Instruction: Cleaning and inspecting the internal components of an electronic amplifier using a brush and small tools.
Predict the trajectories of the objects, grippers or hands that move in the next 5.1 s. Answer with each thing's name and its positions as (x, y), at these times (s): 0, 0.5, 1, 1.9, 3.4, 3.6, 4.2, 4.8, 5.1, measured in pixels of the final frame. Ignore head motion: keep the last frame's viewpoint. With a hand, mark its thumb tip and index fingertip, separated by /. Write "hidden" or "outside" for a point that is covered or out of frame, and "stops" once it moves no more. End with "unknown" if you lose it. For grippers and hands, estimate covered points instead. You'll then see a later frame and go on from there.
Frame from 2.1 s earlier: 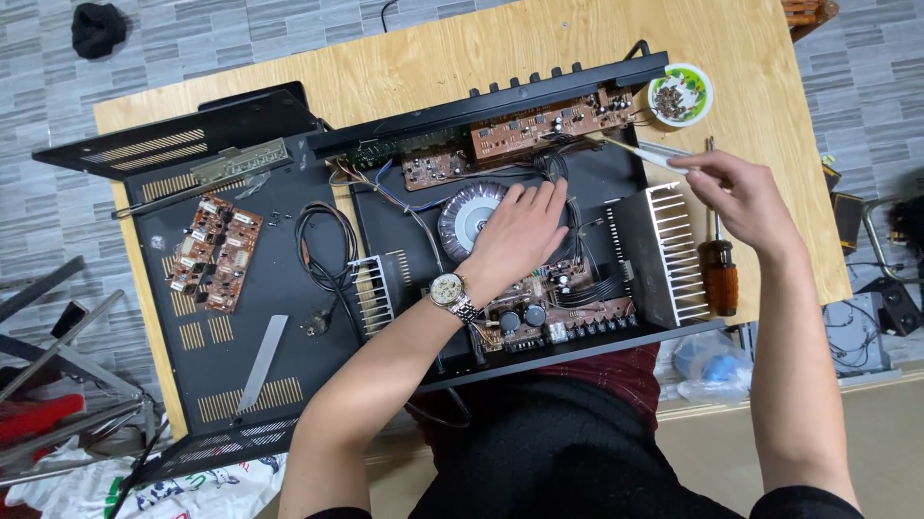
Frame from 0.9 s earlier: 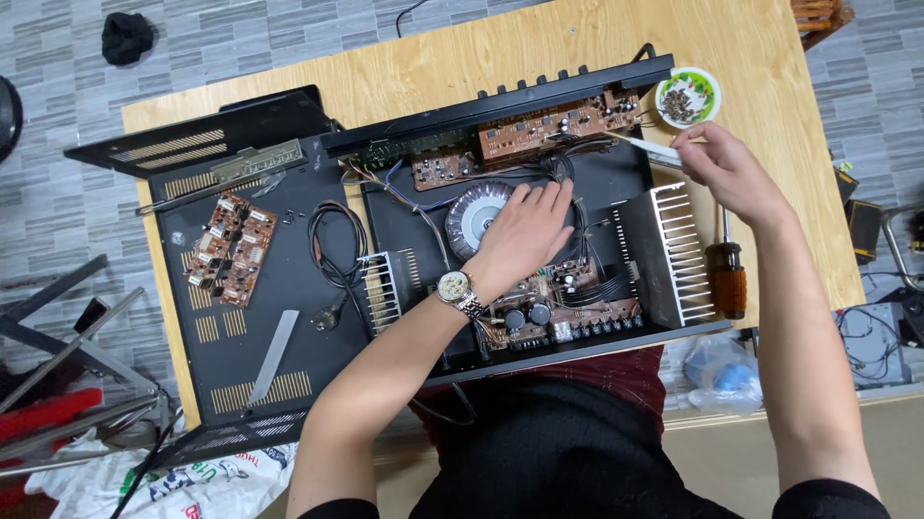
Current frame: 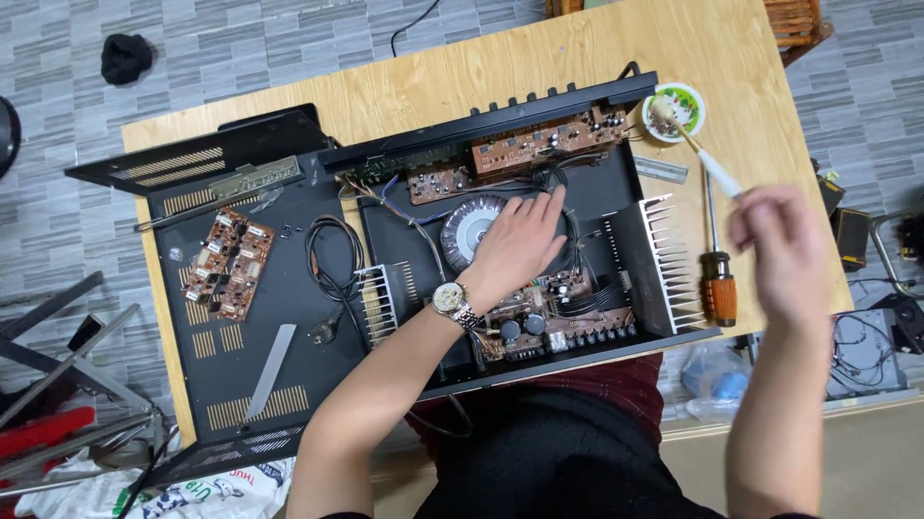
small white-handled brush: (707, 160) (580, 215) (400, 212) (427, 182) (451, 172) (428, 180) (450, 173) (453, 175) (440, 179)
left hand: (560, 235)/(555, 184) (550, 212)/(549, 197) (388, 226)/(379, 241) (410, 192)/(401, 196) (434, 186)/(430, 182) (403, 199)/(398, 196) (439, 184)/(437, 181) (442, 180)/(437, 176) (415, 191)/(410, 188)
right hand: (755, 206)/(747, 203) (568, 300)/(561, 276) (553, 337)/(543, 311) (550, 327)/(538, 304) (548, 330)/(537, 305) stops

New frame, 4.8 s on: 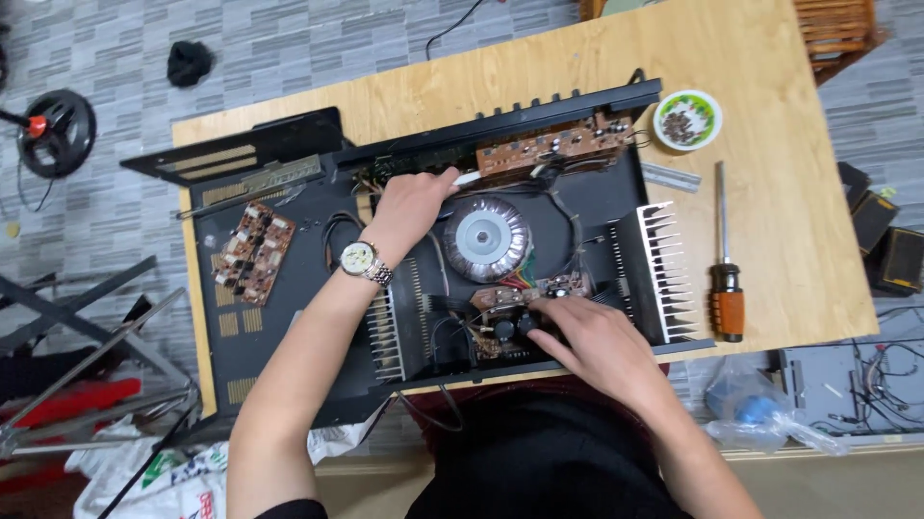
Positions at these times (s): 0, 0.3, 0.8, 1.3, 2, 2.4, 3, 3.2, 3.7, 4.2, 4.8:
small white-handled brush: (466, 179) (453, 182) (404, 250) (597, 328) (569, 319) (569, 318) (571, 316) (569, 313) (564, 306) (564, 288) (543, 154)
left hand: (455, 183)/(452, 180) (429, 193)/(426, 190) (369, 292)/(360, 289) (543, 356)/(549, 337) (536, 334)/(533, 323) (542, 340)/(536, 334) (549, 341)/(541, 339) (550, 341)/(540, 335) (551, 349)/(541, 342) (520, 193)/(511, 184) (522, 165)/(522, 161)
right hand: (538, 333)/(533, 308) (539, 335)/(533, 307) (535, 343)/(526, 312) (545, 352)/(531, 323) (544, 337)/(547, 337) (542, 337)/(566, 346) (551, 339)/(545, 330) (548, 339)/(547, 330) (543, 328)/(549, 332) (568, 300)/(549, 298) (550, 181)/(545, 178)

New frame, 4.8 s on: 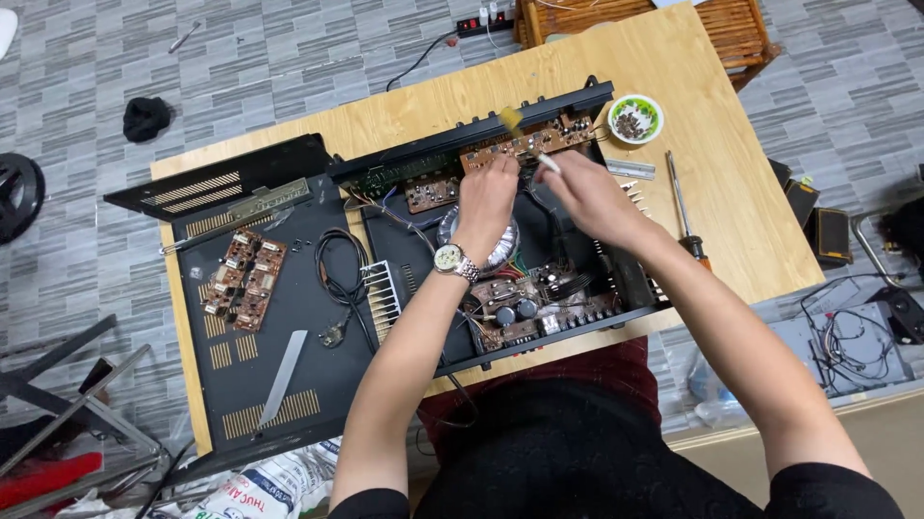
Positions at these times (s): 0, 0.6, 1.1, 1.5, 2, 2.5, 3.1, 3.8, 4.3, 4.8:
small white-handled brush: (539, 153) (513, 167) (531, 146) (532, 147) (535, 143) (541, 139) (554, 135) stops
left hand: (512, 173)/(512, 169) (514, 179)/(509, 178) (514, 172)/(511, 170) (513, 170)/(510, 169) (516, 169)/(512, 168) (516, 164)/(509, 173) (485, 152)/(477, 177) (501, 169)/(453, 160) (506, 163)/(471, 163) (512, 157)/(467, 153)
right hand: (547, 174)/(541, 174) (529, 185)/(527, 189) (538, 170)/(527, 176) (538, 170)/(527, 173) (542, 167)/(528, 171) (546, 165)/(529, 168) (552, 158)/(533, 159) (551, 153)/(529, 156) (548, 155)/(525, 162) (548, 155)/(525, 163)

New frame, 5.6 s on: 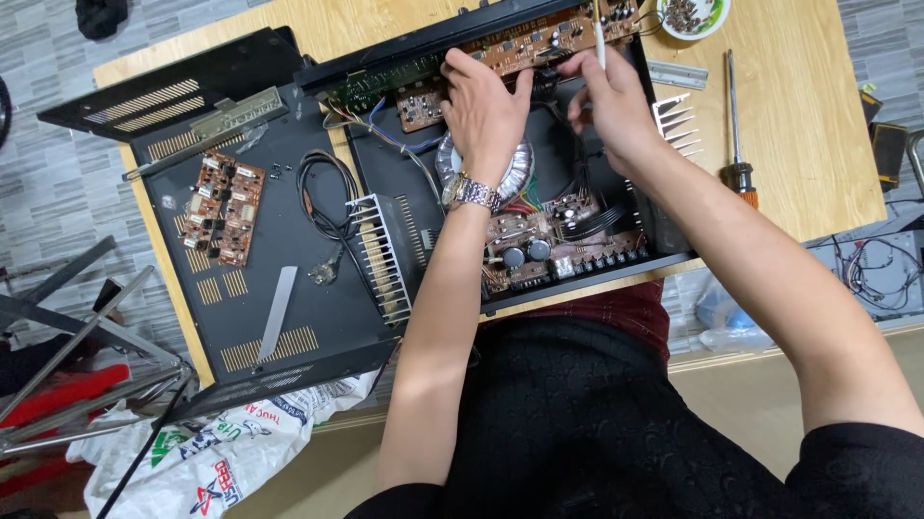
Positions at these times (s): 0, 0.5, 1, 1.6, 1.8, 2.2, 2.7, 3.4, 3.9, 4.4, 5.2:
right hand: (588, 59)/(567, 68) (569, 68)/(580, 74) (559, 63)/(583, 63) (553, 74)/(582, 72) (555, 72)/(584, 71) (553, 77)/(576, 67) (546, 78)/(575, 80) (547, 72)/(576, 73) (547, 73)/(576, 73) (549, 72)/(575, 70) (571, 70)/(587, 72)

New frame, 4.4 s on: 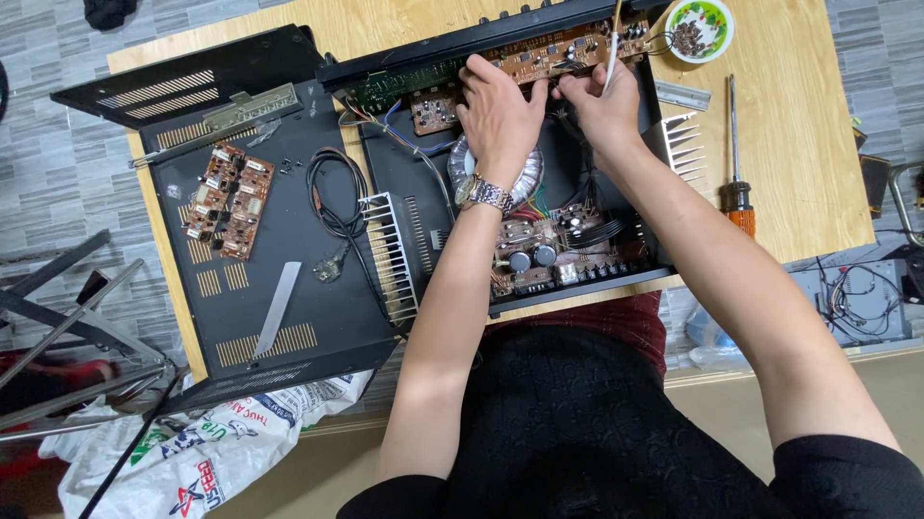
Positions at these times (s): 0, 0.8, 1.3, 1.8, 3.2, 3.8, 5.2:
small white-handled brush: (614, 43) (630, 41) (645, 40) (638, 44) (628, 54) (629, 52) (737, 125)
left hand: (542, 76)/(486, 70) (545, 77)/(494, 68) (546, 76)/(494, 64) (544, 75)/(490, 67) (544, 79)/(492, 73) (544, 78)/(492, 71) (563, 249)/(550, 216)
right hand: (567, 82)/(593, 81) (587, 82)/(603, 84) (584, 78)/(613, 77) (577, 80)/(610, 76) (576, 85)/(607, 81) (574, 85)/(605, 78) (769, 114)/(803, 102)

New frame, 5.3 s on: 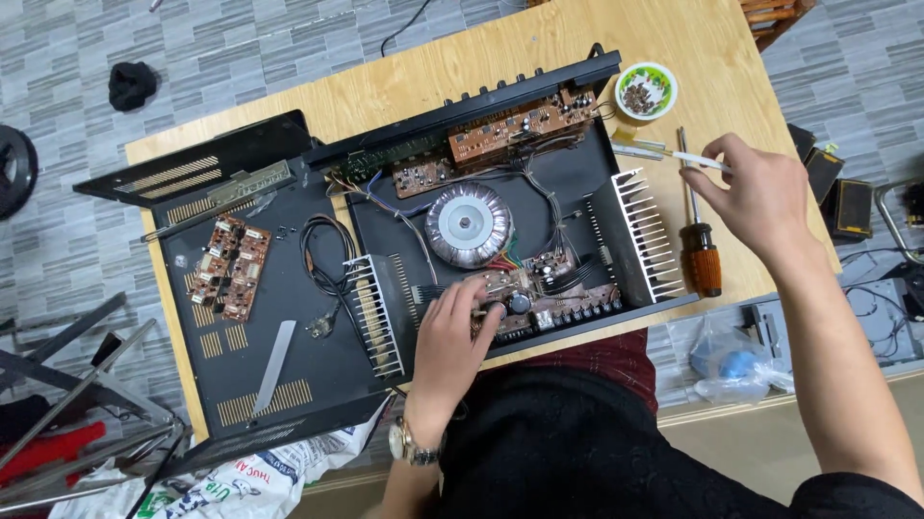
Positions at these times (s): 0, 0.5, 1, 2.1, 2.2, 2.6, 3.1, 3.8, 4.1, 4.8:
small white-handled brush: (681, 156) (630, 156) (594, 147) (584, 141) (581, 139) (646, 163) (614, 133) (603, 126) (608, 148) (599, 149)
left hand: (499, 310)/(485, 279) (500, 313)/(484, 289) (498, 311)/(486, 293) stops
right hand: (690, 174)/(714, 159) (652, 161)/(660, 159) (613, 145)/(623, 169) (605, 136)/(617, 151) (602, 135)/(613, 149) (672, 162)/(677, 179) (632, 132)/(637, 147) (616, 118)/(624, 141) (633, 147)/(639, 164) (622, 149)/(629, 161)

